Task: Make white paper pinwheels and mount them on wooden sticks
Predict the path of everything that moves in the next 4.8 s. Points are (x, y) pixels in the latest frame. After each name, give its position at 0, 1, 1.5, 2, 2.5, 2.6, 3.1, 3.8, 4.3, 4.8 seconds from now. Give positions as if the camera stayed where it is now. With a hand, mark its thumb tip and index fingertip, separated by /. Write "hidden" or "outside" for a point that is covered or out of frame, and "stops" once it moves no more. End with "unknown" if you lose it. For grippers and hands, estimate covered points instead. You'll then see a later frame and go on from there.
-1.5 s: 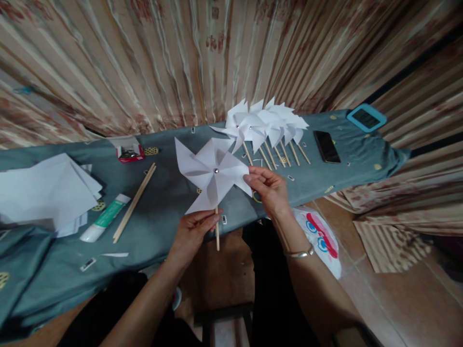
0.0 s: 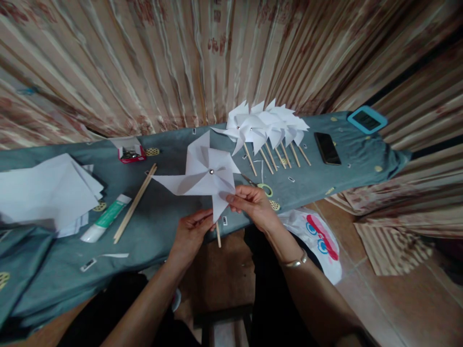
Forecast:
white paper pinwheel on a wooden stick: (211, 173) (208, 171) (216, 176) (211, 177) (207, 175) (206, 175) (202, 175) (197, 173) stops
left hand: (224, 216)/(221, 220) (219, 215)/(218, 219) (220, 224)/(218, 228) (218, 225)/(211, 233) (216, 223)/(212, 218) (215, 223)/(212, 219) (210, 222)/(209, 217) stops
right hand: (224, 199)/(228, 203) (257, 168)/(252, 174) (253, 163)/(241, 164) (242, 173)/(235, 179) (235, 178)/(235, 180) (235, 179)/(235, 180) (232, 181)/(232, 186) (224, 191)/(226, 199) (220, 197)/(224, 206) (213, 204)/(216, 214)

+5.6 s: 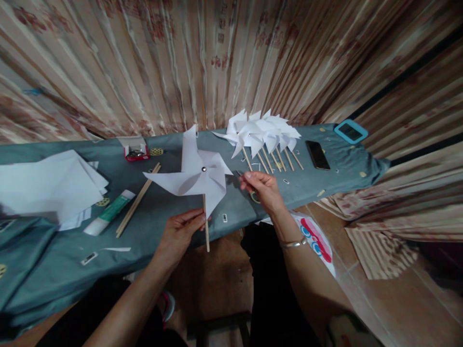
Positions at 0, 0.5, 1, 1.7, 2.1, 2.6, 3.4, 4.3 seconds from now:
white paper pinwheel on a wooden stick: (204, 170) (214, 174) (213, 172) (210, 171) (208, 170) (205, 170) stops
right hand: (244, 175)/(239, 181) (242, 176)/(241, 173) (241, 179)/(241, 175) (238, 183)/(239, 178) (235, 185)/(237, 185) (229, 191)/(231, 195) (219, 202)/(223, 206) (215, 205)/(217, 210)

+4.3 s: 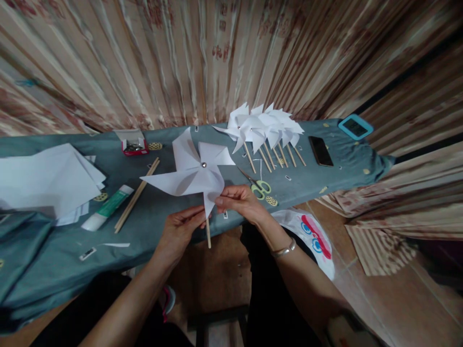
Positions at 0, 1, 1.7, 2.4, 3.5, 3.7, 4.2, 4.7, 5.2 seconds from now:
white paper pinwheel on a wooden stick: (204, 166) (215, 170) (212, 171) (213, 171) (204, 166) (201, 166) (198, 164) (195, 160) (207, 167)
left hand: (212, 211)/(211, 212) (216, 218)/(216, 218) (215, 218)/(215, 220) (220, 217)/(218, 220) (217, 210)/(217, 210) (216, 210)/(218, 209) (217, 208)/(218, 207) (211, 206)/(212, 204) (215, 211)/(217, 208)
right hand: (215, 201)/(218, 206) (252, 165)/(240, 168) (241, 175)/(233, 173) (229, 180)/(230, 179) (210, 187)/(213, 185) (209, 186)/(210, 187) (206, 185)/(207, 191) (229, 178)/(221, 175) (238, 174)/(235, 174)

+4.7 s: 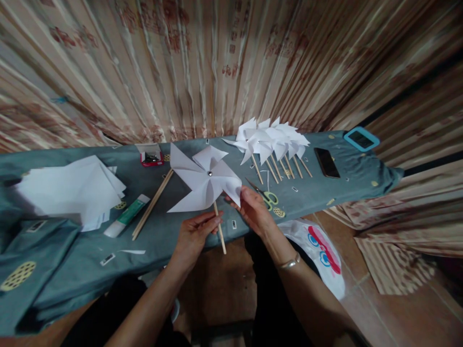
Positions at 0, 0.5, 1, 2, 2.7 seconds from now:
white paper pinwheel on a wooden stick: (210, 173) (220, 180) stops
left hand: (224, 217)/(224, 214) (228, 222)/(229, 219) (228, 222)/(229, 219) (231, 222)/(228, 225) (234, 222)/(228, 224)
right hand: (242, 191)/(233, 187) (250, 187)/(246, 187) (245, 191)/(242, 189) (234, 200)/(231, 201) (230, 202)/(229, 203)

